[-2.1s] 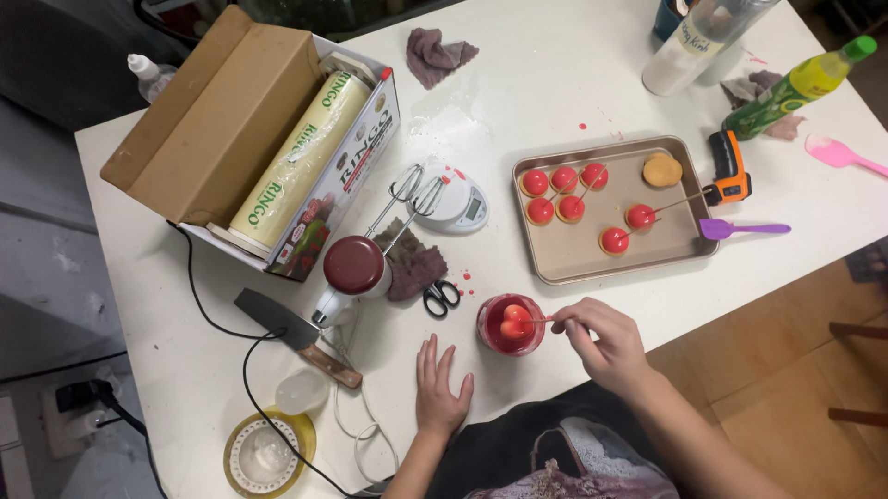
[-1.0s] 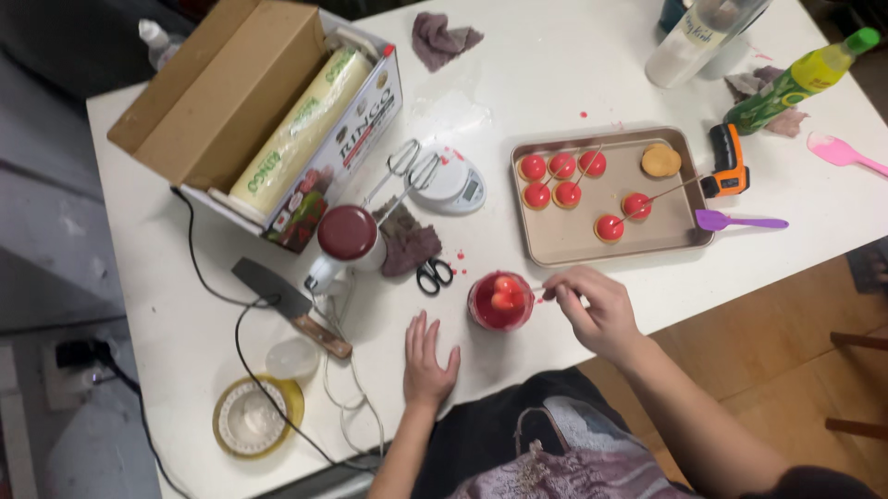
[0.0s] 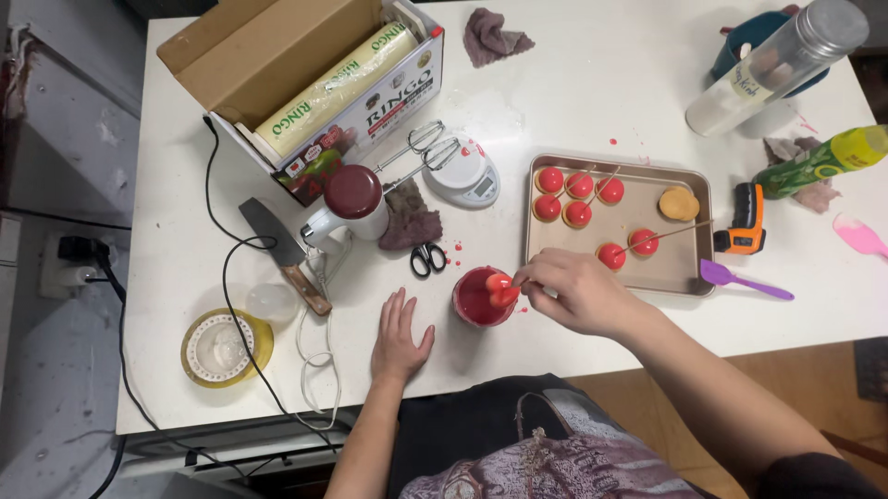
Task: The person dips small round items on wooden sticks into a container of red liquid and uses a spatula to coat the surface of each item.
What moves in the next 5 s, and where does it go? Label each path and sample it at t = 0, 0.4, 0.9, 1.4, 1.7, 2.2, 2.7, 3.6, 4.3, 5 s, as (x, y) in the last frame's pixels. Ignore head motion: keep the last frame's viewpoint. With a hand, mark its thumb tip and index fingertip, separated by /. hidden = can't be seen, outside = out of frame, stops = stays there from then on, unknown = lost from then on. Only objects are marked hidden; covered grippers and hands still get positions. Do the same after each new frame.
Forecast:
left hand: (431, 327)/(413, 297) (429, 324)/(408, 295) (425, 306)/(407, 279) (434, 288)/(416, 260) (429, 304)/(411, 278) (428, 318)/(410, 291) stops
right hand: (532, 289)/(520, 282) (527, 296)/(515, 288) (507, 285)/(500, 282) (511, 286)/(502, 283) (514, 280)/(506, 277) (528, 274)/(522, 276) (529, 275)/(522, 274) (518, 276)/(511, 274) (525, 273)/(519, 273) (511, 288)/(505, 280)

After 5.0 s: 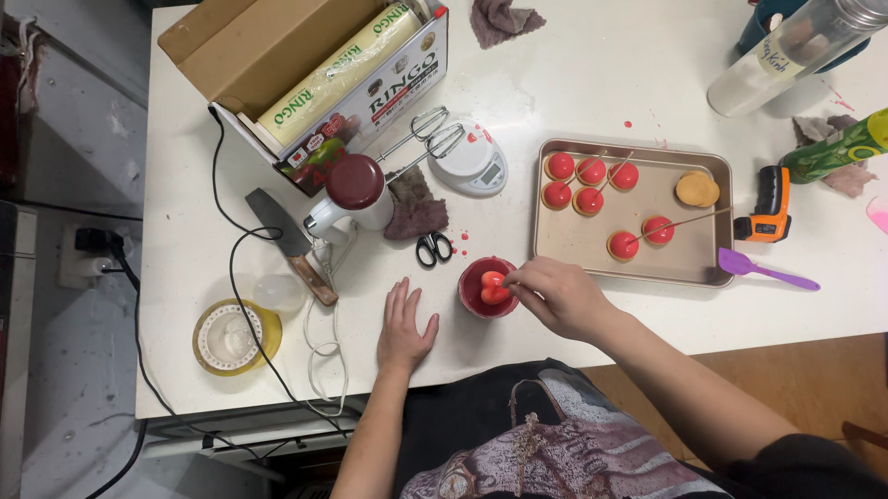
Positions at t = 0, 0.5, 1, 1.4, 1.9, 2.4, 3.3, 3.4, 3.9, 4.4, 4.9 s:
red heart-shaped cake pop on a wooden stick: (494, 288) (486, 289) (493, 289) (497, 281) (498, 281) (504, 277) (503, 278) (506, 283) (514, 293) (517, 298) (522, 302)
right hand: (516, 290)/(509, 282) (502, 300)/(497, 289) (503, 295)/(496, 286) (528, 278)/(517, 273) (533, 267)/(525, 264) (549, 260)/(540, 263) (525, 262)/(520, 259) (536, 268)/(530, 266) (549, 284)/(541, 282) (542, 297)/(538, 293) (543, 302)/(541, 292)

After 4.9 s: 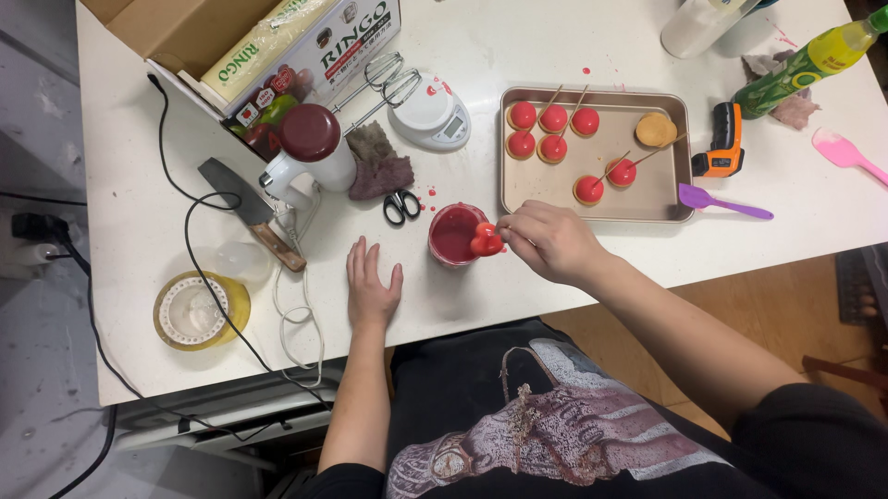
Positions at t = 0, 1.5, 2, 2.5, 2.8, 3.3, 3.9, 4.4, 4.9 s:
red heart-shaped cake pop on a wooden stick: (486, 240) (472, 233) (483, 237) (505, 232) (480, 232) (504, 237) (503, 215) (472, 223) (456, 215)
right hand: (506, 238)/(503, 228) (492, 232)/(488, 223) (501, 242)/(494, 231) (530, 228)/(527, 223) (502, 230)/(497, 223) (520, 240)/(515, 228) (566, 193)/(557, 199) (554, 205)/(539, 210) (514, 219)/(503, 218)

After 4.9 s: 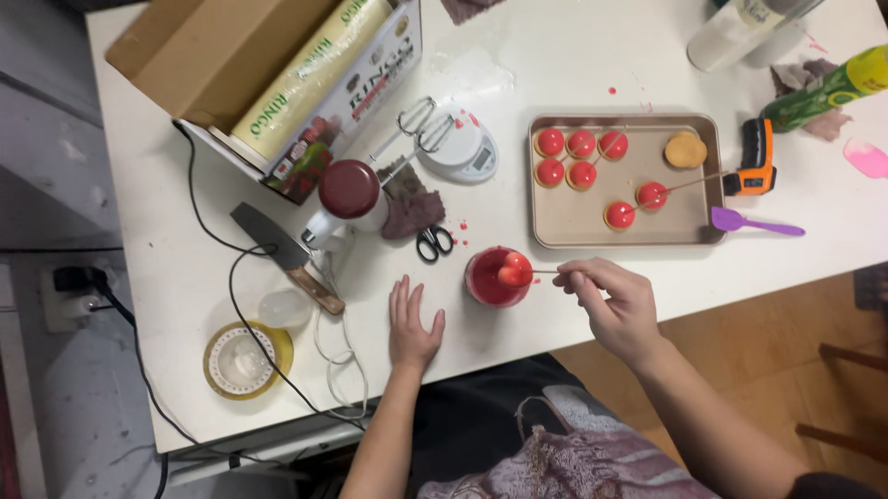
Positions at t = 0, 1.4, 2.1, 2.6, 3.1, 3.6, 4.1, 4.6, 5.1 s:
red heart-shaped cake pop on a wooden stick: (513, 269) (508, 268) (500, 272) (503, 270) (509, 285) (512, 275) (524, 271) (528, 278) (540, 273)
right hand: (575, 274)/(562, 271) (633, 271)/(613, 270) (560, 344)/(548, 335) (561, 349)/(550, 345) (582, 321)/(563, 315) (596, 279)/(580, 275) (655, 253)/(637, 256) (658, 252)/(644, 256) (652, 248)/(642, 252)

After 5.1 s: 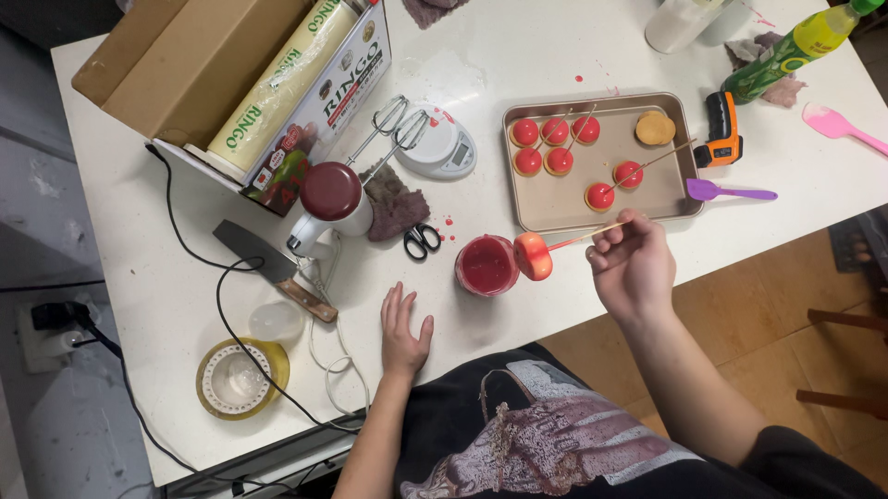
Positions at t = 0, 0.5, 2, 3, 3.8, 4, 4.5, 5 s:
red heart-shaped cake pop on a wooden stick: (533, 255) (538, 252) (517, 266) (554, 253) (541, 244) (538, 246) (504, 256) (489, 259)
right hand: (638, 217)/(629, 223) (601, 226)/(598, 230) (556, 268)/(550, 266) (635, 244)/(622, 247) (629, 200)/(623, 204) (626, 202)/(619, 206) (624, 219)/(610, 222) (516, 277)/(507, 265)

